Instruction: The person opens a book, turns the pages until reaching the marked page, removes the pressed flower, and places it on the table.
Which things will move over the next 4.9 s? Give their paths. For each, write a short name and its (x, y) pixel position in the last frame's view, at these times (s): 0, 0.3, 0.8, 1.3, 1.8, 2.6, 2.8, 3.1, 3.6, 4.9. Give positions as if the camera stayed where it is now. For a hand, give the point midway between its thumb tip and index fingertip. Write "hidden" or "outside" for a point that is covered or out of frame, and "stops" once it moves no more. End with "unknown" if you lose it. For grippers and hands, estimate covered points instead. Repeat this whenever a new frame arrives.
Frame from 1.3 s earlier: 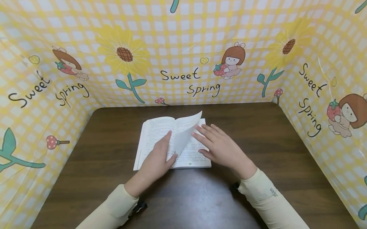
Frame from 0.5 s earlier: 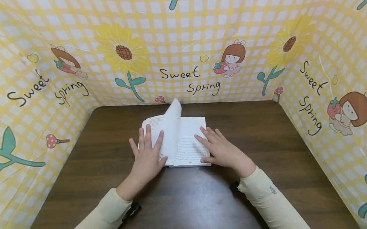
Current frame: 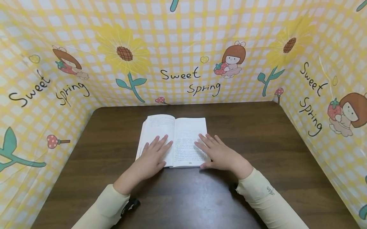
left hand: (163, 151) (165, 155) (166, 156) (167, 155) (171, 155) (174, 159) (173, 157) (168, 146) (162, 142) (163, 153)
right hand: (191, 154) (192, 154) (194, 157) (195, 158) (201, 156) (194, 143) (192, 144) (190, 140) (193, 139) (191, 150)

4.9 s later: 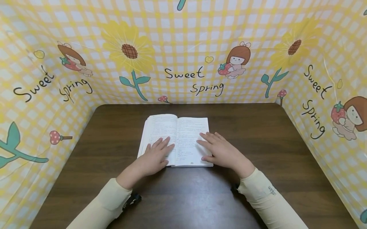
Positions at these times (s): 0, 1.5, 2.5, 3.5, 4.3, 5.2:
left hand: (166, 152) (168, 152) (176, 161) (165, 140) (169, 148) (167, 152)
right hand: (193, 150) (201, 161) (193, 146) (190, 139) (191, 148) (191, 157)

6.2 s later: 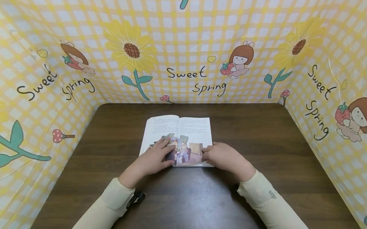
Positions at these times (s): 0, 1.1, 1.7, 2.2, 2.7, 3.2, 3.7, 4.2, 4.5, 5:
left hand: (170, 153) (177, 156) (177, 154) (170, 140) (164, 137) (161, 141) (160, 145) (163, 149) (162, 149) (168, 153)
right hand: (199, 159) (196, 145) (193, 143) (194, 137) (194, 142) (194, 144) unknown

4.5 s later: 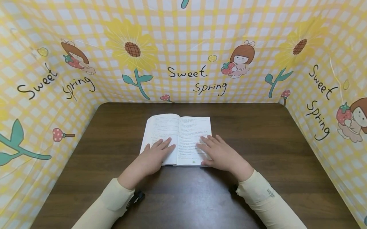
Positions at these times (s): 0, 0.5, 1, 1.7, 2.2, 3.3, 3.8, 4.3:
left hand: (162, 149) (168, 152) (169, 154) (169, 153) (171, 152) (173, 152) (164, 138) (161, 141)
right hand: (193, 154) (194, 157) (195, 158) (206, 155) (201, 146) (190, 143) (194, 138) (194, 142)

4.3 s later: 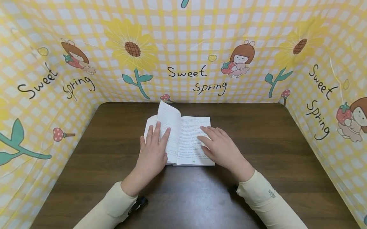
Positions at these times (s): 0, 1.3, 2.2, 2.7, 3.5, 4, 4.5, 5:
left hand: (161, 141) (165, 150) (170, 152) (170, 151) (175, 156) (176, 155) (172, 142) (165, 137)
right hand: (194, 142) (195, 157) (201, 159) (205, 153) (195, 144) (191, 145) (194, 137) (196, 137)

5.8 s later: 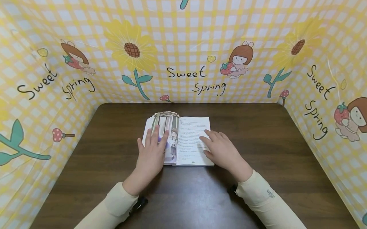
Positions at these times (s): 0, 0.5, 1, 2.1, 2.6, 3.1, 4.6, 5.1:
left hand: (161, 141) (165, 146) (165, 149) (170, 152) (170, 152) (172, 152) (172, 147) (166, 138)
right hand: (197, 144) (196, 151) (195, 155) (196, 158) (198, 157) (205, 156) (192, 139) (196, 138)

